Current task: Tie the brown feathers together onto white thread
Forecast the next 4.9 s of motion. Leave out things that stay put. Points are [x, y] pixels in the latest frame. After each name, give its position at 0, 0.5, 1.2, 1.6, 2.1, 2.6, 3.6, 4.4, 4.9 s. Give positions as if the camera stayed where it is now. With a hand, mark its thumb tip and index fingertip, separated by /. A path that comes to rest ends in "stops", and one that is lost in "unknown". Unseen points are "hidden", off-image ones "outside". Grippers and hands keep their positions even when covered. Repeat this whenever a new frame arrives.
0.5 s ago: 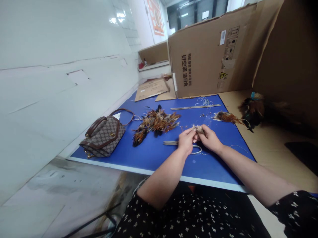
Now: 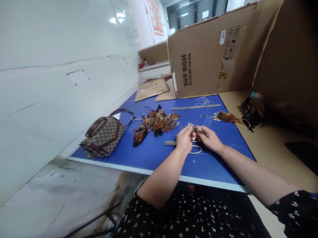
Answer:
bunch of brown feathers: [194, 132] [195, 133] [198, 138] [198, 138] [198, 138] [200, 139] [200, 138] [196, 137] [188, 131]
small tuft of brown feathers: [200, 130] [205, 125] [204, 129] [203, 130] [203, 130] [210, 126] [208, 128] [206, 126] [220, 118]
left hand: [194, 127]/[194, 126] [196, 127]/[196, 128] [200, 130]/[199, 133] [200, 130]/[200, 134] [200, 130]/[199, 134] [201, 131]/[201, 133] [201, 132]/[201, 133] [197, 129]/[197, 130] [186, 124]/[186, 123]
right hand: [196, 132]/[199, 136] [201, 127]/[201, 129] [199, 130]/[197, 124] [200, 131]/[196, 128] [199, 131]/[196, 128] [205, 126]/[200, 125] [203, 128]/[199, 125] [220, 113]/[206, 125] [227, 110]/[220, 118]

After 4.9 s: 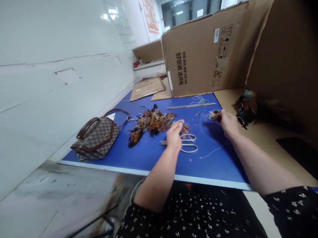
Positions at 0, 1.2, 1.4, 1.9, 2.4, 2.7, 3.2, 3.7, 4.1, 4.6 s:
bunch of brown feathers: [184, 130] [190, 134] [190, 134] [189, 134] [194, 140] [192, 141] [192, 140] [190, 139] [191, 137] [188, 135]
small tuft of brown feathers: [215, 116] [205, 120] [202, 122] [199, 124] [201, 126] [199, 126] [199, 128] [199, 124] [197, 125] [195, 126]
left hand: [181, 123]/[182, 122] [188, 124]/[189, 126] [190, 125]/[190, 126] [190, 125]/[191, 128] [199, 133]/[197, 137] [198, 131]/[197, 136] [196, 130]/[193, 134] [192, 126]/[191, 131] [194, 126]/[192, 130] [191, 125]/[187, 129]
right hand: [222, 108]/[215, 116] [202, 123]/[207, 124] [198, 125]/[203, 126] [197, 126]/[198, 128] [196, 130]/[196, 131] [196, 129]/[195, 130] [195, 132]/[191, 129] [197, 125]/[197, 127] [194, 128]/[193, 128] [193, 130]/[193, 130]

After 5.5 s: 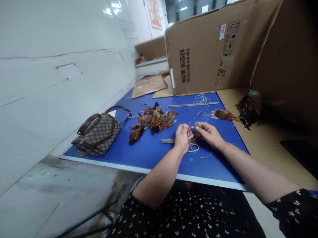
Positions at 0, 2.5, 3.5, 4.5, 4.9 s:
bunch of brown feathers: [189, 136] hidden [195, 147] [194, 142] [194, 143]
small tuft of brown feathers: [198, 125] [201, 125] [204, 132] [200, 128] [201, 128]
right hand: [196, 127]/[196, 131] [196, 128]/[198, 132] [201, 138]/[197, 136] [197, 129]/[194, 126] [197, 131]/[194, 129]

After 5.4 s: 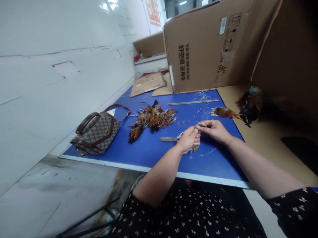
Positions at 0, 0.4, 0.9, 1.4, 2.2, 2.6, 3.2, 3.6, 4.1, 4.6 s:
bunch of brown feathers: [195, 142] [194, 141] [191, 136] stops
left hand: [201, 128]/[199, 132] [200, 126]/[198, 132] [194, 122]/[191, 128] [195, 122]/[189, 128] [194, 122]/[191, 128] [195, 122]/[191, 129] [194, 121]/[191, 127] [187, 120]/[188, 126] [195, 122]/[191, 127] [194, 122]/[189, 128]
right hand: [197, 128]/[196, 129] [198, 124]/[197, 125] [196, 124]/[199, 126] [195, 125]/[197, 127] [196, 124]/[198, 127] [196, 124]/[198, 126] [195, 124]/[198, 126] [198, 121]/[200, 124] [196, 123]/[197, 126] [196, 123]/[198, 126]

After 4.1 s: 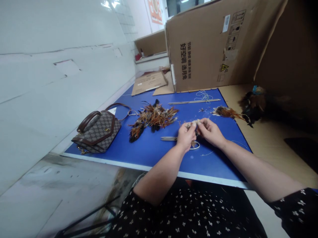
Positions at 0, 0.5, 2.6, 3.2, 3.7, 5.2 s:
small tuft of brown feathers: [198, 122] [198, 123] [198, 124] [201, 129] [202, 127] [197, 124]
right hand: [197, 123]/[199, 126] [197, 122]/[199, 126] [195, 128]/[194, 125] [199, 132]/[199, 132] [198, 130]/[200, 129] [198, 123]/[201, 129]

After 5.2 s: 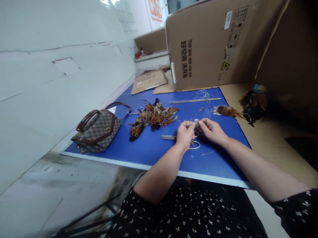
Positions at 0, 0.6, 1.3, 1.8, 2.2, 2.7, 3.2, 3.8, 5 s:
right hand: [199, 123]/[201, 128] [197, 123]/[200, 129] [198, 123]/[200, 128] [197, 123]/[199, 131] [197, 124]/[199, 132] [197, 123]/[198, 129] [196, 125]/[198, 128] [196, 127]/[197, 133] [195, 129]/[192, 130]

